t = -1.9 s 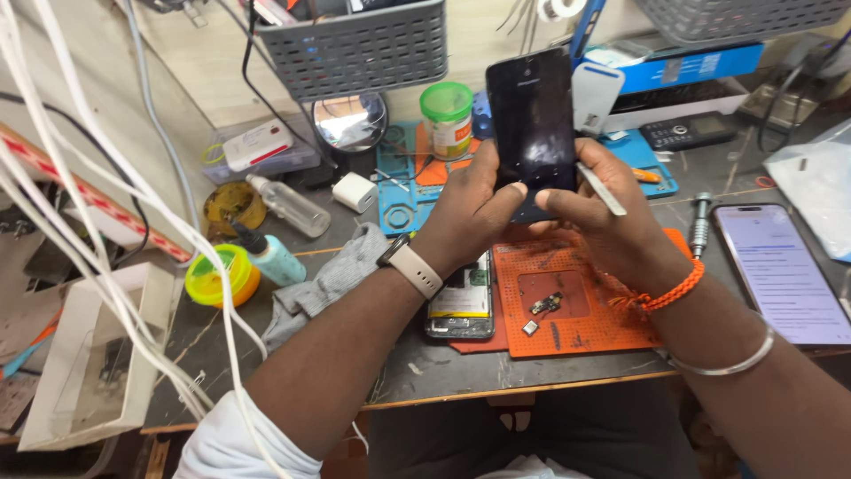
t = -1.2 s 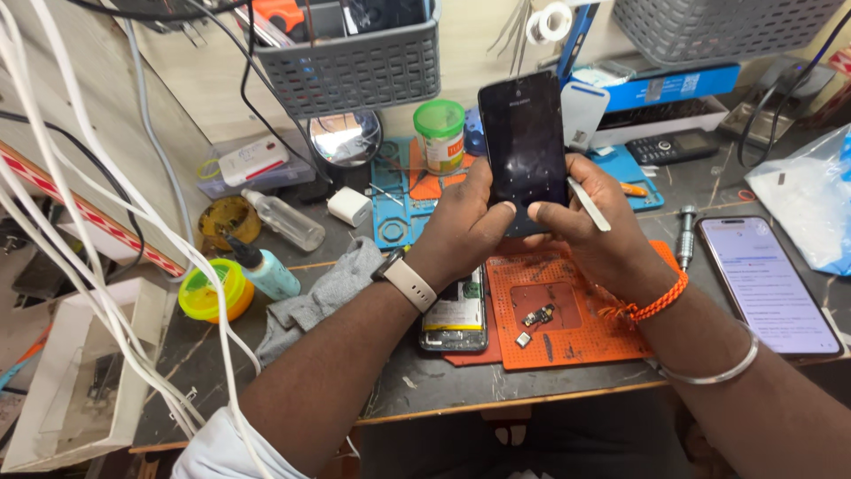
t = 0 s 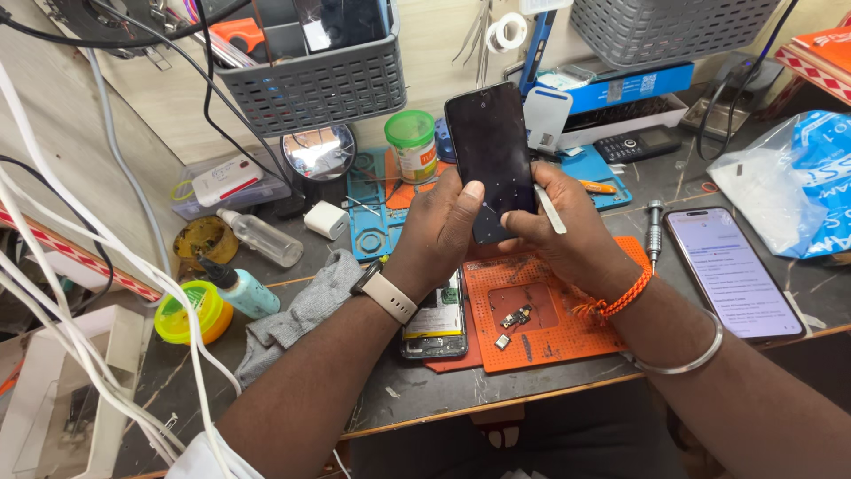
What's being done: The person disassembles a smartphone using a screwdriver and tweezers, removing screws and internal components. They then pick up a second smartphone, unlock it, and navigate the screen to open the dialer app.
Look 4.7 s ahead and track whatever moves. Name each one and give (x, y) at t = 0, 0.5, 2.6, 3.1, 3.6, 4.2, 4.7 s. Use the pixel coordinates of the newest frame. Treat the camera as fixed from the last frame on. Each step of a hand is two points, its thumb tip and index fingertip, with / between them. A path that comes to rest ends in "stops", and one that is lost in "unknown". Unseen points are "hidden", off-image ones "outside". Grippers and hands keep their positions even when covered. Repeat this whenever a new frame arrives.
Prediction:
black touchscreen smartphone: (492, 162) (492, 159) (452, 155) (434, 166) (449, 177) (458, 177) (446, 179)
silver metal tweezers: (547, 205) (570, 195) hidden (526, 216) (496, 248) (492, 252) (496, 262)
left hand: (478, 181)/(479, 191) (478, 184)/(481, 191) (411, 140)/(449, 121) (377, 136)/(453, 137) (385, 139)/(441, 123) (395, 142)/(434, 130) (386, 137)/(451, 134)
right hand: (503, 212)/(495, 181) (526, 158)/(494, 178) unknown

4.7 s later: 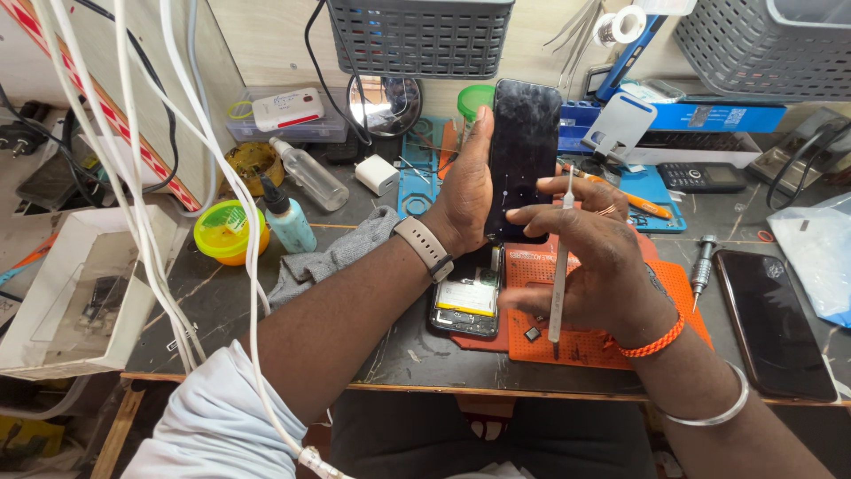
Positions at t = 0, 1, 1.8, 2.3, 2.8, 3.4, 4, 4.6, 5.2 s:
black touchscreen smartphone: (524, 162) (528, 166) (529, 160) (536, 159) (555, 159) (545, 167) (548, 171) (567, 196) (569, 220)
silver metal tweezers: (562, 253) (593, 231) (604, 249) (605, 266) (850, 368) outside (689, 451) (653, 350) (650, 351)
left hand: (479, 106)/(541, 120) (488, 109)/(554, 120) (481, 109)/(555, 132) (491, 108)/(563, 123) (515, 110)/(571, 128) (499, 129)/(562, 151) (501, 133)/(564, 156) (528, 130)/(595, 168) (544, 149)/(602, 189)
right hand: (500, 309)/(520, 225) (513, 282)/(564, 199) (524, 297)/(562, 225) (530, 296)/(566, 226) (763, 355)/(838, 321) (828, 411)/outside (609, 462)/(667, 430) (584, 345)/(622, 323) (579, 350)/(617, 325)

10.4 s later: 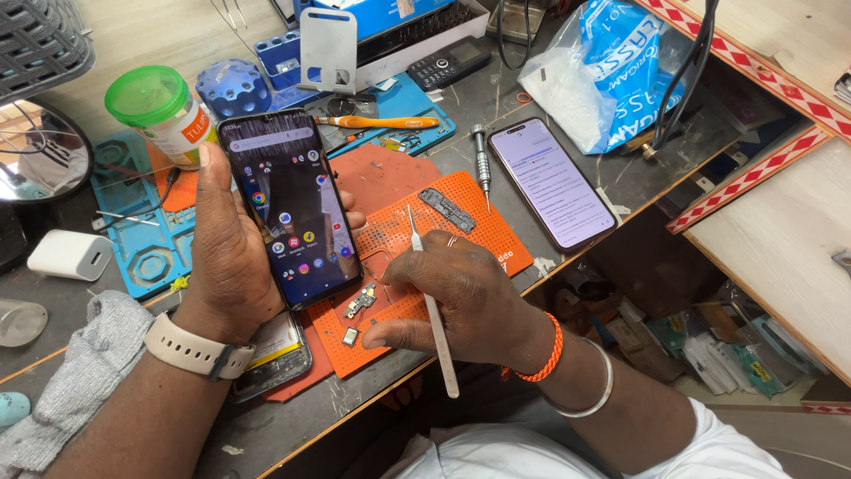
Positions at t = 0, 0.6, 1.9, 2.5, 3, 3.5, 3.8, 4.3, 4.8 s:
left hand: (198, 149)/(313, 158) (199, 150)/(310, 155) (201, 150)/(312, 159) (207, 151)/(316, 162) (214, 150)/(310, 151) (224, 149)/(321, 157) (224, 150)/(321, 156) (225, 151)/(319, 156) (305, 195)/(335, 189)

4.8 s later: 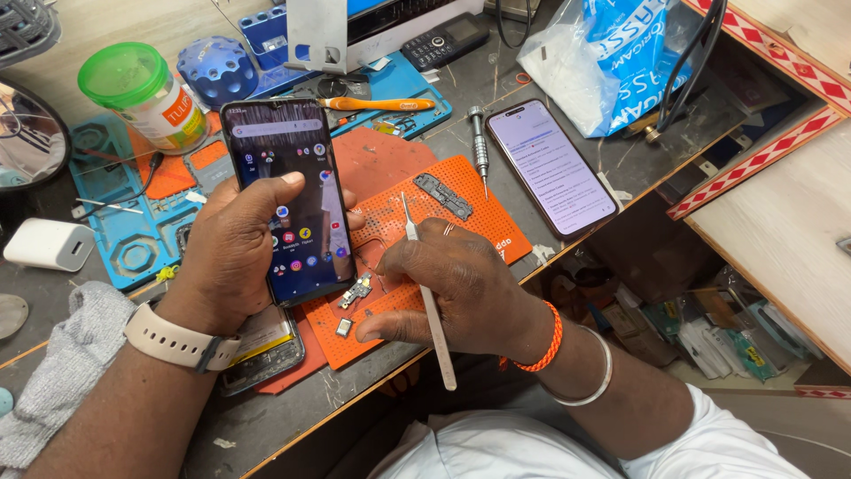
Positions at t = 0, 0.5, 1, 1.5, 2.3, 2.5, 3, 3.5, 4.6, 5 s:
black touchscreen smartphone: (289, 201) (289, 201) (288, 201) (289, 201) (290, 201) (288, 200) (283, 202) (271, 195) stops
silver metal tweezers: (427, 293) (427, 293) (427, 292) (426, 293) (427, 293) (428, 292) (420, 295) (375, 325) (369, 326) (374, 314)
left hand: (293, 178)/(325, 172) (291, 177)/(324, 169) (293, 179)/(325, 172) (295, 183)/(326, 173) (297, 182)/(326, 172) (292, 167)/(330, 173) (177, 134)/(304, 152) (150, 133)/(289, 145) (167, 132)/(296, 148) (171, 130)/(295, 145)
right hand: (368, 345)/(390, 281) (368, 345)/(392, 282) (368, 344)/(390, 281) (367, 348)/(390, 281) (368, 347)/(390, 282) (370, 342)/(393, 281) (354, 345)/(371, 279) (328, 415)/(310, 308) (325, 405)/(311, 305) (320, 391)/(315, 287)

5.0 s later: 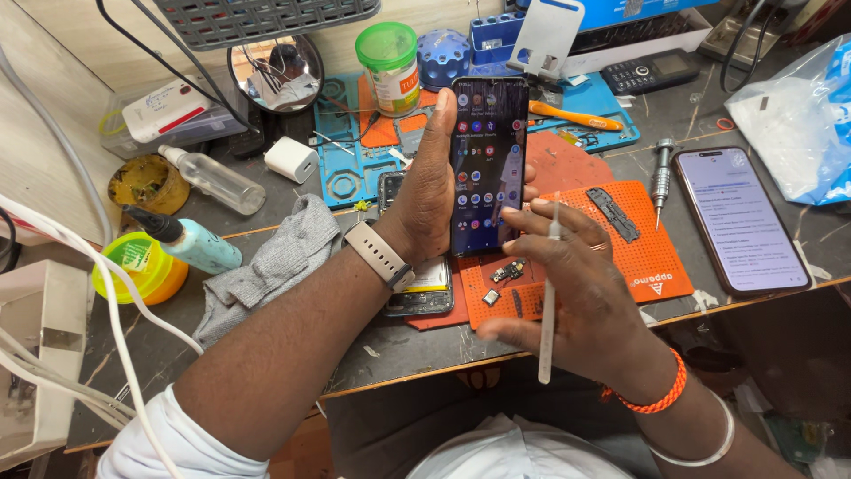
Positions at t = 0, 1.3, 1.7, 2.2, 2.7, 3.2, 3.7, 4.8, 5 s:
silver metal tweezers: (549, 293) (567, 282) (542, 301) (538, 302) (539, 300) (538, 301) (540, 299) (559, 285) (564, 294)
right hand: (478, 341)/(506, 252) (495, 314)/(540, 246) (485, 353)/(513, 271) (485, 362)/(503, 273) (485, 360)/(505, 273) (484, 360)/(504, 273) (486, 360)/(506, 270) (489, 299)/(524, 228) (487, 305)/(526, 246)

